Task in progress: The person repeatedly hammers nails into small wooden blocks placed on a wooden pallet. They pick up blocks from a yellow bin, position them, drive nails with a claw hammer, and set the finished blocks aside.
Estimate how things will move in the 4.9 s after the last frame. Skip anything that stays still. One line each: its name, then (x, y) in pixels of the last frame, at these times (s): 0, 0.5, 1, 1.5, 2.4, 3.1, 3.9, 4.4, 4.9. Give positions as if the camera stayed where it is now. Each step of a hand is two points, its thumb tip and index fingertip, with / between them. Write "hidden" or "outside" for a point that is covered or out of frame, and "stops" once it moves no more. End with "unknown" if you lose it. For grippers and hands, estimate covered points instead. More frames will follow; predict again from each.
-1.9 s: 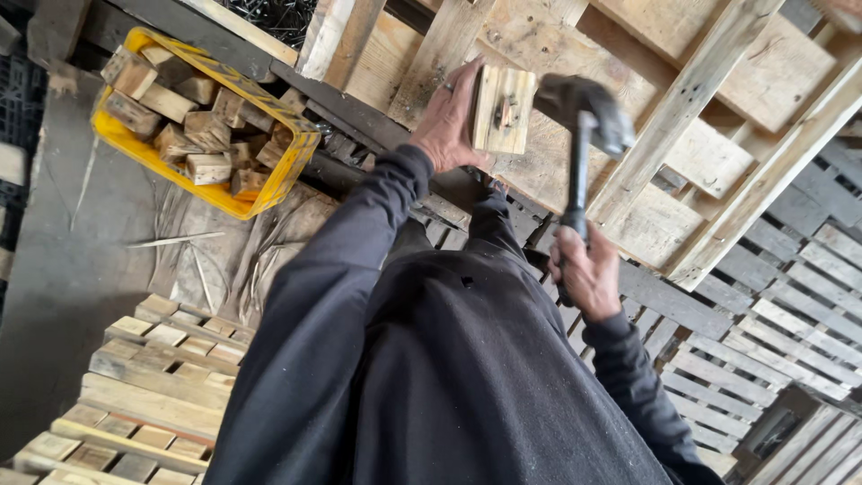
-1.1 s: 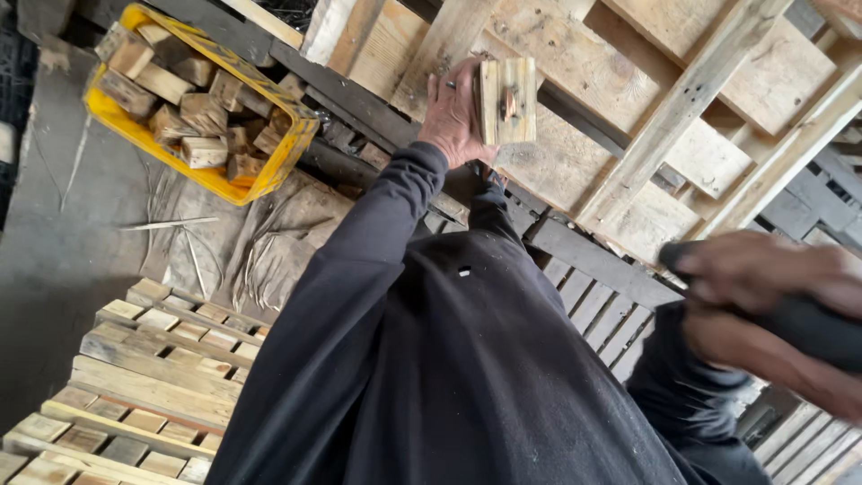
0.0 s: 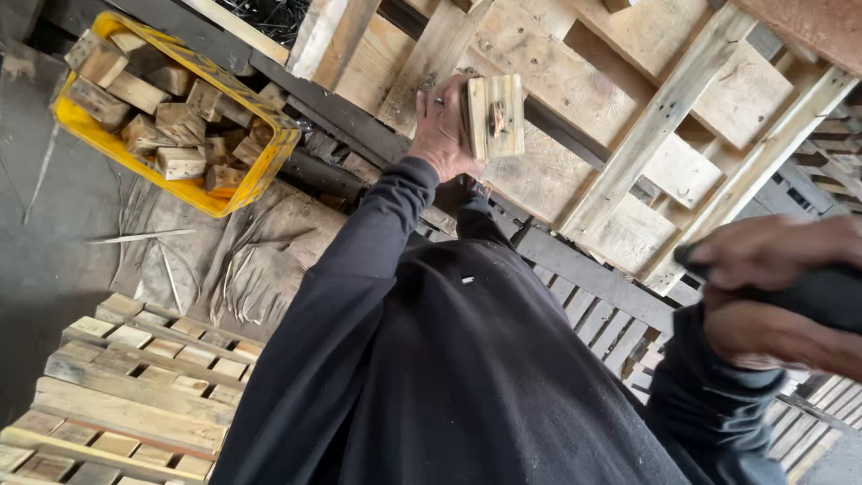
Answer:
claw hammer: (815, 296) (787, 234) (775, 246) (717, 194) (569, 189) (694, 153) (600, 206) (591, 209) (662, 284)
pale striped wooden block: (494, 117) (495, 115) (496, 114) (497, 113) (501, 111) (504, 107) (500, 113) (525, 97) (524, 132)
left hand: (487, 167)/(464, 77) (492, 161)/(480, 80) (491, 161)/(471, 77) (495, 171)/(465, 74) (491, 172)/(473, 75) (495, 158)/(478, 67) (484, 170)/(469, 73) (482, 152)/(492, 49) (466, 166)/(503, 84)
right hand: (796, 366)/(745, 260) (751, 267)/(702, 221) (709, 324)/(694, 260) (622, 267)/(610, 257) (562, 237)/(557, 242) (634, 244)/(621, 246) (558, 233)/(549, 237) (566, 257)/(556, 267) (574, 266)/(560, 258)

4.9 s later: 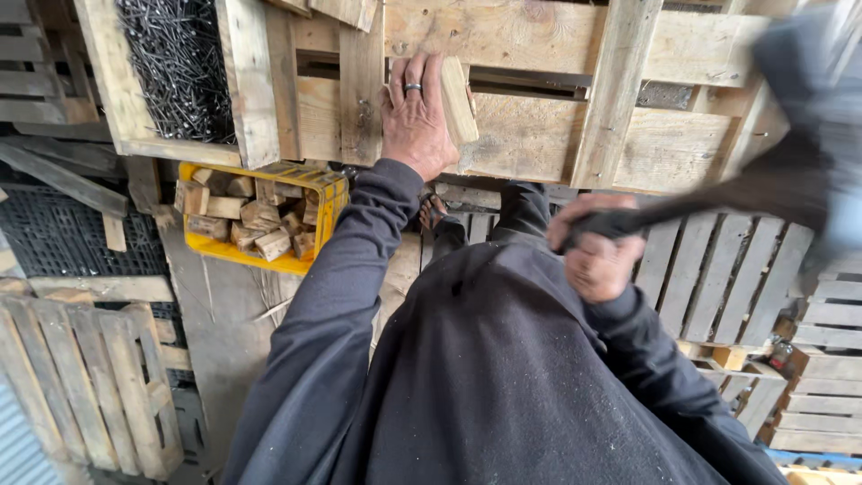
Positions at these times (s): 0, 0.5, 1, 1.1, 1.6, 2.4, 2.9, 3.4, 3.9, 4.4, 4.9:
claw hammer: (700, 202) (621, 142) (540, 163) (556, 160) (601, 160) (542, 118) (560, 124) (566, 119) (563, 105) (566, 102) (792, 205)
pale striped wooden block: (457, 101) (458, 101) (442, 93) (438, 102) (433, 109) (278, 81) (287, 97) stops
weathered brown wooden block: (346, 11) (346, 11) (346, 11) (346, 11) (346, 11) (346, 11) (345, 9) (365, 69) (385, 130) (431, 90) (437, 102)
left hand: (446, 151)/(432, 56) (453, 155)/(426, 54) (467, 144)/(403, 53) (467, 143)/(401, 64) (469, 145)/(416, 76) (271, 105)/(240, 59) (341, 11)/outside unknown
right hand: (574, 221)/(561, 216) (567, 213)/(558, 208) (542, 219)/(543, 223) (553, 215)/(551, 229) (549, 193)/(554, 190) (555, 162)/(563, 180) (554, 178)/(561, 188) (555, 166)/(561, 178) (551, 155)/(559, 164) (556, 152)/(561, 164) (791, 255)/(704, 163)

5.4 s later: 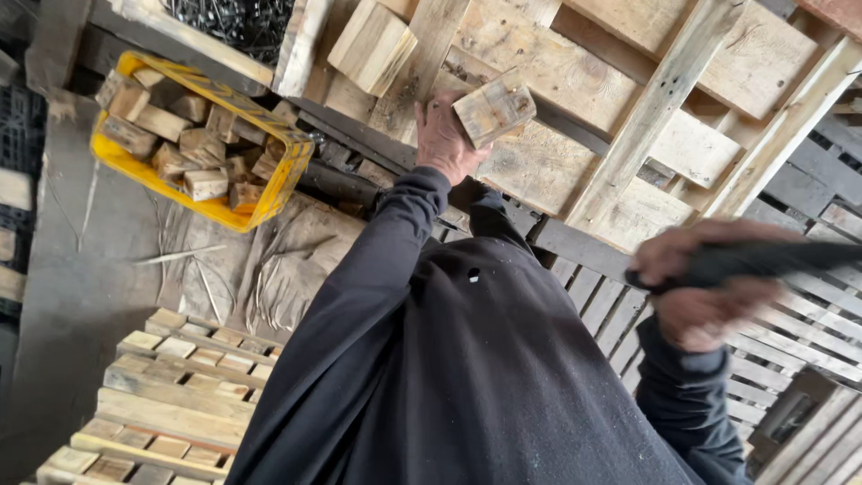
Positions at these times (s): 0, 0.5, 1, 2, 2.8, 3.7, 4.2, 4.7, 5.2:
claw hammer: (781, 260) (726, 163) (723, 116) (570, 146) (807, 343) (606, 152) (676, 119) (563, 163) (584, 146)
weathered brown wooden block: (493, 109) (501, 105) (505, 105) (505, 102) (507, 100) (510, 97) (514, 95) (509, 96) (463, 111)
left hand: (491, 144)/(467, 94) (497, 147)/(473, 96) (502, 149)/(483, 95) (505, 142)/(480, 90) (503, 143)/(480, 90) (506, 140)/(468, 84) (509, 154)/(466, 78) (502, 143)/(475, 80) (477, 156)/(425, 86)
right hand: (716, 274)/(682, 245) (637, 243)/(631, 225) (691, 213)/(650, 211) (576, 215)/(574, 222) (673, 309)/(654, 277) (587, 215)/(577, 233) (657, 193)/(633, 204) (571, 201)/(567, 228) (576, 217)/(568, 222)

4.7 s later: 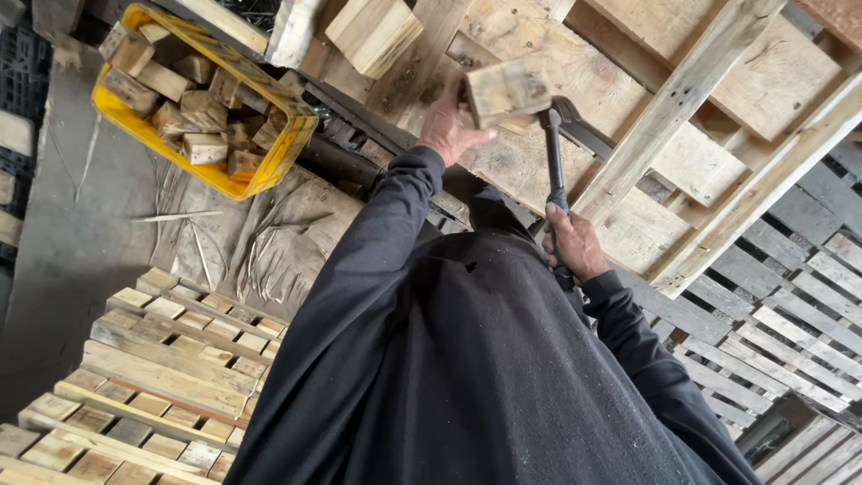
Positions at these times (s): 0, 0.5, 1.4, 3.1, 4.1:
claw hammer: (555, 164) (573, 150) (683, 200) (571, 184) (546, 193)
weathered brown wooden block: (508, 92) (459, 102) (469, 100) hidden hidden
yellowish wooden block: hidden hidden hidden outside (466, 88)
left hand: (497, 138)/(476, 72) (470, 149)/(424, 73) (463, 142)/(431, 84) (517, 0)/outside (479, 129)/(456, 42)
right hand: (558, 204)/(552, 230) (557, 220)/(550, 223) (579, 239)/(574, 221) (565, 219)/(567, 231) (530, 248)/(526, 254)

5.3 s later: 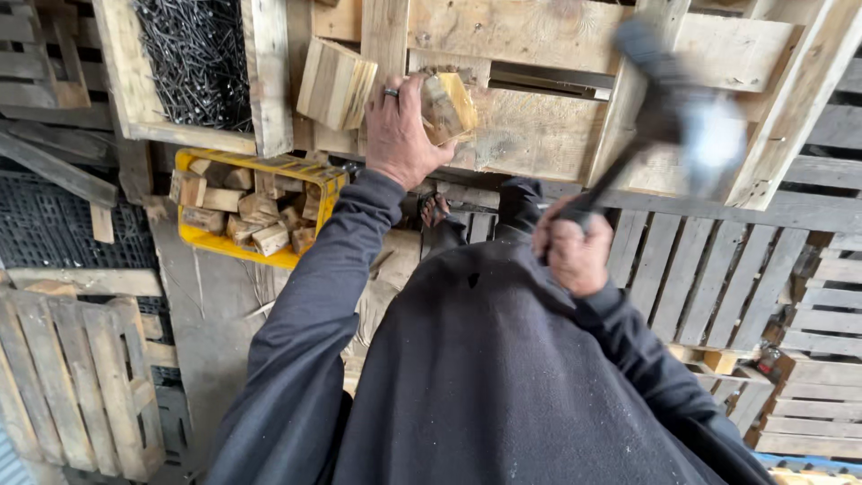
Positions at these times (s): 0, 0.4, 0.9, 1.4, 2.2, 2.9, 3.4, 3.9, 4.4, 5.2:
claw hammer: (633, 148) (528, 161) (536, 163) (545, 157) (817, 255) (769, 262) outside outside (819, 181) (725, 230)
yellowish wooden block: (447, 106) (415, 98) (434, 99) (450, 94) (475, 81) (484, 83) (488, 85) (492, 90) stops
left hand: (452, 146)/(419, 78) (410, 90)/(398, 59) (419, 75)/(397, 64) (422, 55)/(410, 59) (439, 36)/(437, 42) (449, 41)/(443, 37) (453, 43)/(449, 53) (458, 46)/(447, 50) (459, 43)/(456, 43) (462, 50)/(451, 41)
right hand: (546, 216)/(542, 211) (535, 208)/(536, 220) (537, 205)/(541, 218) (545, 208)/(543, 214) (637, 273)/(625, 226) (600, 222)/(605, 199) (802, 319)/(758, 226) (858, 329)/(806, 217) (760, 250)/(749, 211) outside

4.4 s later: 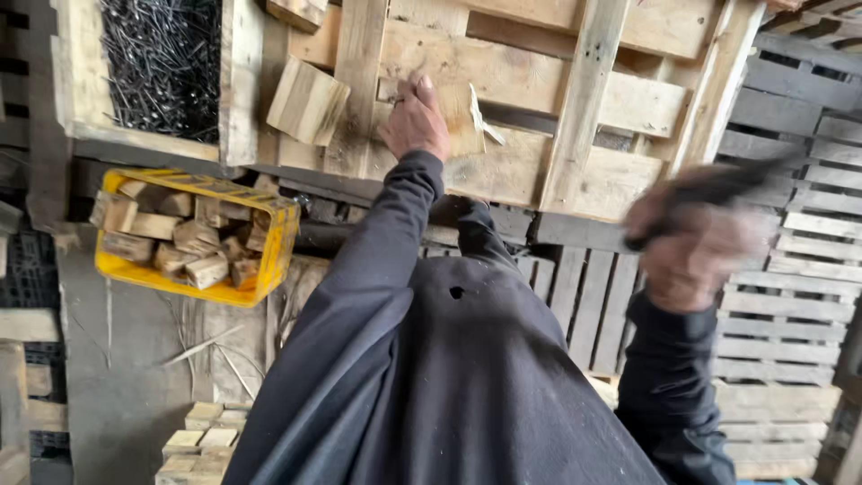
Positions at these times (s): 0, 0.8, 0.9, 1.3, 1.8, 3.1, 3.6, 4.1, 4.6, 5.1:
claw hammer: (727, 186) (658, 232) (653, 235) (788, 226) (702, 140) (697, 198) (532, 185) (535, 201) (634, 191) (569, 143)
yellowish wooden block: (455, 120) (456, 122) (454, 123) (455, 126) (461, 121) (458, 125) (470, 136) (462, 134) (462, 131) (397, 145)
left hand: (423, 76)/(419, 78) (426, 82)/(414, 76) (427, 82)/(416, 75) (431, 84)/(421, 78) (437, 79)/(426, 70) (443, 81)/(426, 65) (456, 90)/(434, 73) (438, 92)/(422, 75) (435, 90)/(410, 62) (367, 111)/(370, 101)
right hand: (690, 246)/(678, 214) (780, 223)/(779, 190) (564, 218)/(567, 214) (818, 242)/(783, 202) (639, 212)/(615, 230) (648, 231)/(655, 218) (511, 236)/(508, 237) (514, 251)/(517, 251) (549, 243)/(555, 237) (566, 211)/(580, 208)

